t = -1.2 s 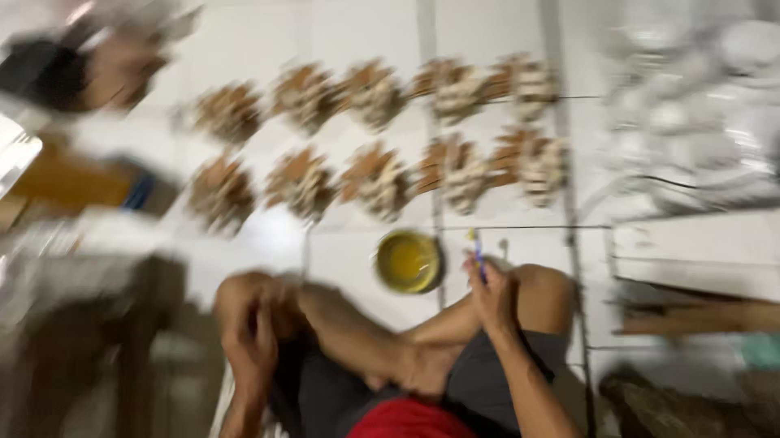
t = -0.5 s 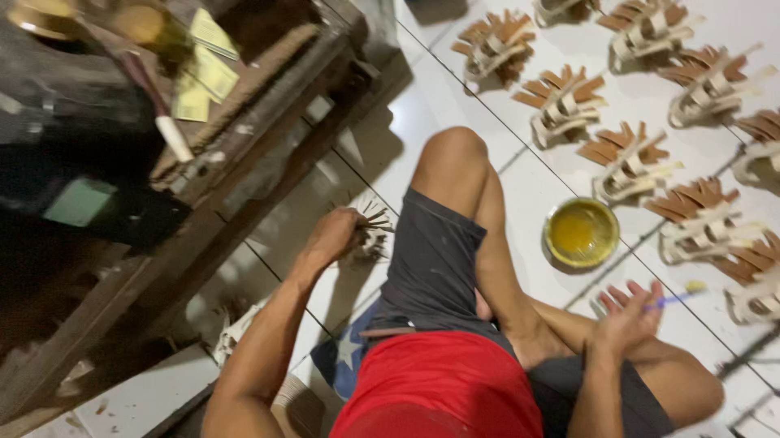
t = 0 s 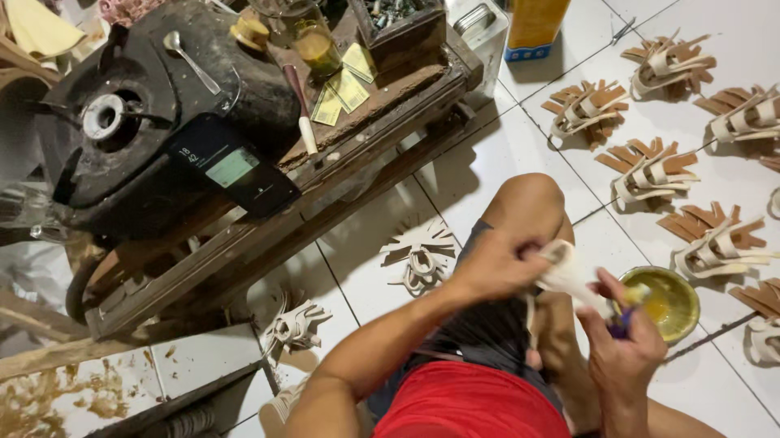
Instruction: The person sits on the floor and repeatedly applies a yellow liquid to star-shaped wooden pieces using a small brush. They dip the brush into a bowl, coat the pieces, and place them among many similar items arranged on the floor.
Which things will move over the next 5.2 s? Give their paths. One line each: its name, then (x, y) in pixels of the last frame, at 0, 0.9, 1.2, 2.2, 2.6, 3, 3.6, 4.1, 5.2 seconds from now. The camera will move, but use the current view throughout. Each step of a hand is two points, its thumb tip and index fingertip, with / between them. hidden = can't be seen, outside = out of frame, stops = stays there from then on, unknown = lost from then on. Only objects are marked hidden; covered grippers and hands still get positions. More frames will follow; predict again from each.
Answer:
blue glue brush: (625, 315) (672, 354) (714, 378) (668, 315) outside (706, 352) (706, 350) (728, 402) (773, 402)
tan and cream star-shaped strap piece: (565, 271) (628, 311) (638, 347) (554, 258) (590, 306) (611, 332) (607, 342) (625, 333) (604, 338)
left hand: (547, 252)/(544, 245) (635, 329)/(621, 322) (631, 350)/(651, 345) (540, 242)/(549, 230) (621, 282)/(629, 275) (654, 313)/(661, 309) (649, 320)/(655, 319) (605, 336)/(648, 337) (592, 338)/(635, 331)
right hand: (587, 298)/(604, 282) (656, 328)/(638, 326) (663, 378)/(658, 344) (668, 312)/(665, 311) outside (710, 380)/(730, 365) (710, 384)/(713, 368) (739, 435)/(741, 413) (765, 433)/(774, 415)

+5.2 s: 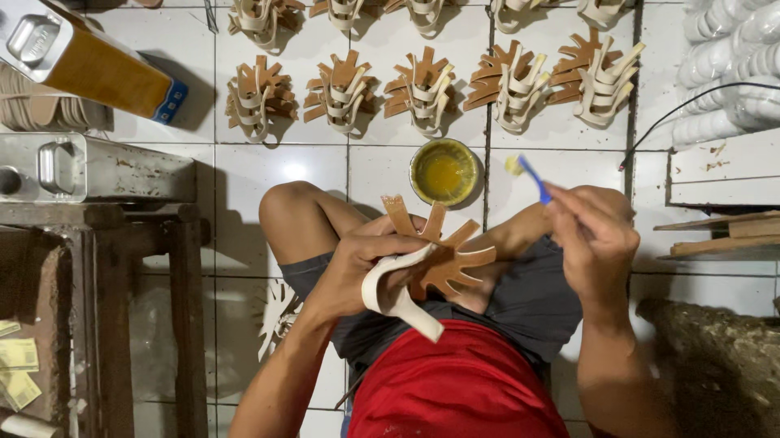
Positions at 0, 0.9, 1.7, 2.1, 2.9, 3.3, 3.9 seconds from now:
blue glue brush: (535, 180) (544, 183) (530, 183) (510, 211) (552, 181) (478, 207) (488, 223)
tan and cream star-shaped strap piece: (422, 265) (411, 264) (414, 264) (439, 248) (395, 246) (418, 252) (412, 250)
left hand: (418, 272)/(429, 240) (411, 277)/(423, 248) (414, 255)/(431, 243) (380, 241)/(404, 226) (407, 256)/(413, 245) (426, 267)/(431, 225) (427, 263)/(432, 227)
right hand: (551, 203)/(543, 188) (562, 207)/(548, 198) (530, 217)/(521, 198) (485, 227)/(487, 225) (548, 184)/(546, 172) (511, 213)/(499, 198) (512, 238)/(504, 220)

